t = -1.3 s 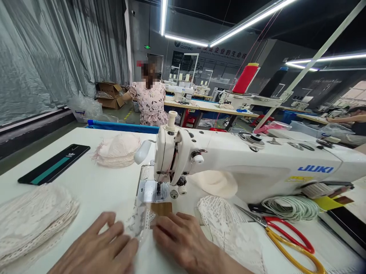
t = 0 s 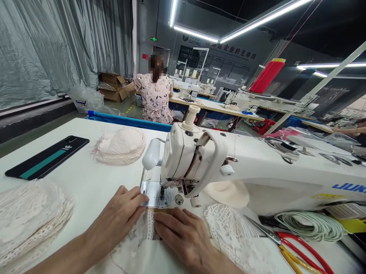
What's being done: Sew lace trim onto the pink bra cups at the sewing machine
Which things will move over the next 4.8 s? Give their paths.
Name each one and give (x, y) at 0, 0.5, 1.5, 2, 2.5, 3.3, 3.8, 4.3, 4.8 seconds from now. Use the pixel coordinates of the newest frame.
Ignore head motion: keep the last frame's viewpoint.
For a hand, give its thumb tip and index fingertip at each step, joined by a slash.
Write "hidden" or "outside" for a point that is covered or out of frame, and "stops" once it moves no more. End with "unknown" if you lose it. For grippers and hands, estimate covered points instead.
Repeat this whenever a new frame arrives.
white lace cup panel: (132, 244) (139, 235) (147, 227) (142, 204) (127, 185) (132, 186) (131, 182) (133, 179) (124, 235)
left hand: (145, 202)/(149, 206) (153, 198)/(156, 203) (147, 209)/(157, 208) unknown
right hand: (163, 228)/(155, 226) (167, 234)/(161, 231) (169, 226)/(164, 228) (158, 241)/(161, 213) (155, 243)/(162, 209) (160, 239)/(163, 217) (159, 240)/(163, 211) (164, 234)/(164, 211) outside/(123, 263)

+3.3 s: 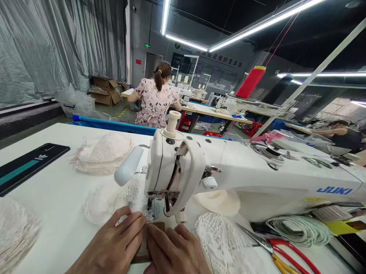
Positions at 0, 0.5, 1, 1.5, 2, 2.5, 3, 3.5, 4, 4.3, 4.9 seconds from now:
white lace cup panel: (113, 199) (112, 194) (113, 192) (96, 263) hidden hidden hidden hidden hidden hidden hidden
left hand: (137, 233)/(149, 230) (140, 223)/(147, 223) (122, 211)/(140, 203) outside unknown
right hand: (140, 264)/(147, 234) (140, 264)/(148, 226) (147, 256)/(149, 225) outside unknown

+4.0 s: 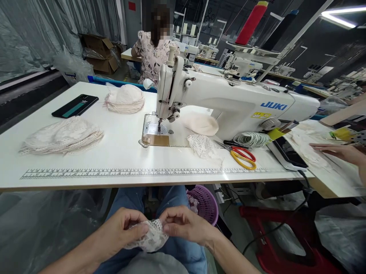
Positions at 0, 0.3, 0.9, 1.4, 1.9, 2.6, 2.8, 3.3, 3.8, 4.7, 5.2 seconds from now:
white lace cup panel: (150, 236) (153, 236) (153, 232) (152, 227) (116, 172) (147, 139) (150, 145) (147, 170) (141, 141) (144, 124) (143, 122)
left hand: (156, 227)/(151, 236) (157, 221)/(143, 236) (155, 228)/(153, 237) (158, 226)/(155, 229) (144, 153)/(142, 156) (157, 136)/(157, 137) (158, 138)/(157, 141) (150, 153)/(147, 157) (157, 135)/(157, 136) (157, 137)/(157, 135) unknown
right hand: (163, 230)/(159, 231) (158, 229)/(158, 233) (157, 243)/(158, 233) (156, 226)/(159, 227) (143, 167)/(157, 169) (165, 137)/(161, 133) (158, 145)/(162, 141) (156, 161)/(158, 163) (164, 138)/(158, 139) (158, 137)/(161, 136) (155, 144)/(161, 142)

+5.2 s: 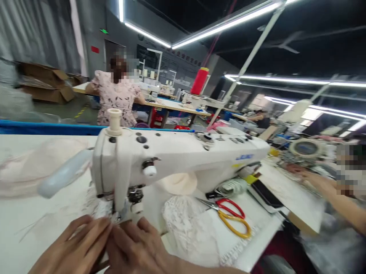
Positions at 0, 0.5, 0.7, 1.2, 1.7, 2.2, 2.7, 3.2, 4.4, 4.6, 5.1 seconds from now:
white lace cup panel: (77, 213) (82, 209) (84, 207) (82, 209) (83, 208) (80, 209) (79, 208) (78, 208) (78, 224) (73, 227) (75, 229)
white lace cup panel: (189, 227) (172, 214) (161, 210) (162, 209) stops
right hand: (100, 268)/(117, 246) (144, 242)/(146, 245) (126, 236)/(126, 238) (127, 225)/(122, 219) (125, 227)/(123, 220) (123, 233)/(120, 225) (124, 228)/(121, 223) (114, 251)/(115, 240) (116, 250)/(114, 241) (116, 250)/(114, 241) (116, 251)/(118, 243)

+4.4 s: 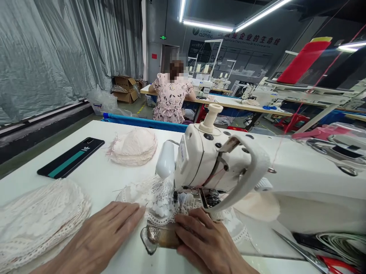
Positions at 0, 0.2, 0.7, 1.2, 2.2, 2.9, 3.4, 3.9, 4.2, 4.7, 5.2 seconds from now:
white lace cup panel: (150, 202) (149, 204) (147, 205) (148, 198) (146, 195) (147, 194) (147, 194) (145, 194) stops
left hand: (120, 222)/(145, 216) (121, 231)/(139, 226) (139, 234)/(151, 233) (160, 211)/(173, 207) (175, 224)/(178, 216) (179, 229)/(182, 217) (181, 230)/(180, 218) (182, 232)/(181, 218) (181, 234)/(182, 218) stops
right hand: (179, 243)/(174, 232) (179, 243)/(175, 232) (179, 244)/(179, 236) (178, 250)/(178, 235) (192, 227)/(185, 223) (188, 241)/(184, 227) (191, 228)/(184, 219) (188, 229)/(183, 219) stops

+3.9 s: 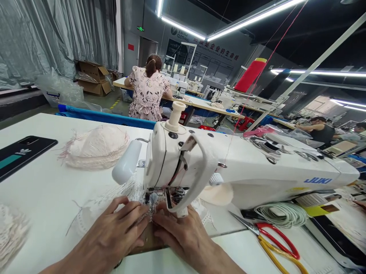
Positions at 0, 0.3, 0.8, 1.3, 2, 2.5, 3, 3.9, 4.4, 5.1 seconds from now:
right hand: (158, 228)/(153, 218) (156, 228)/(153, 218) (157, 228)/(153, 217) (156, 228)/(153, 217) (149, 250)/(146, 233) (149, 253)/(146, 235) (161, 230)/(156, 221) (159, 227)/(152, 220) (159, 228)/(153, 222) (158, 232)/(154, 226)

